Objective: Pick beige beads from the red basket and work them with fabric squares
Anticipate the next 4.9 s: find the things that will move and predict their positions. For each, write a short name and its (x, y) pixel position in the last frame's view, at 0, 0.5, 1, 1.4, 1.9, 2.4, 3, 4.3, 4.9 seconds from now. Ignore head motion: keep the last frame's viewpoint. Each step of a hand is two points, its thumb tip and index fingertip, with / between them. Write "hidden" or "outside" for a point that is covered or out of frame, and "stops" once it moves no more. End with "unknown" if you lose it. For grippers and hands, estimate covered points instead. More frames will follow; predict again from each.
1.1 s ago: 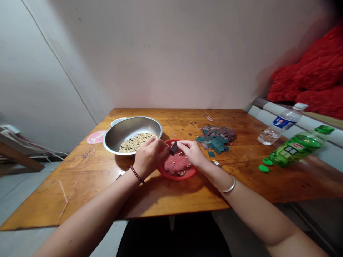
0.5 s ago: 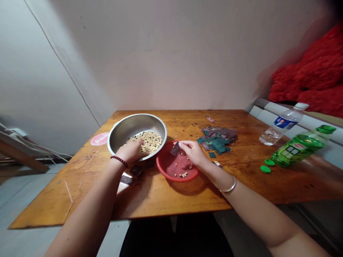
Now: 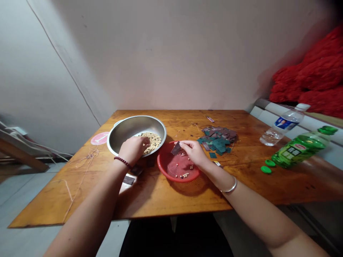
left hand: (148, 146)/(148, 146) (152, 139)/(144, 142) (172, 154)/(173, 152) (173, 154)/(174, 152) (173, 154)/(175, 152) (172, 152)/(174, 150) stops
right hand: (179, 144)/(174, 145) (180, 143)/(177, 147) (176, 147)/(176, 150) (176, 150)/(175, 151) (175, 154)/(172, 151) (176, 150)/(173, 150) stops

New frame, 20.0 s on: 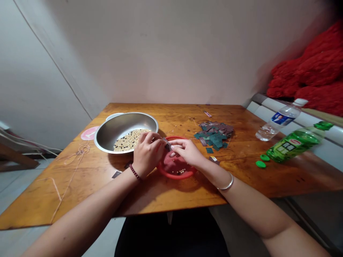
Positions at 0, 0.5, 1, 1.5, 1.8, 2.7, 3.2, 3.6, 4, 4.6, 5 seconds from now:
left hand: (164, 145)/(166, 144) (165, 145)/(166, 145) (165, 145)/(167, 145) (166, 146)/(167, 145) (165, 145)/(166, 145) (165, 144)/(166, 143) (165, 144)/(165, 143) (167, 145)/(166, 144) (168, 147)/(167, 146) (168, 147)/(167, 146) (162, 140)/(160, 139)

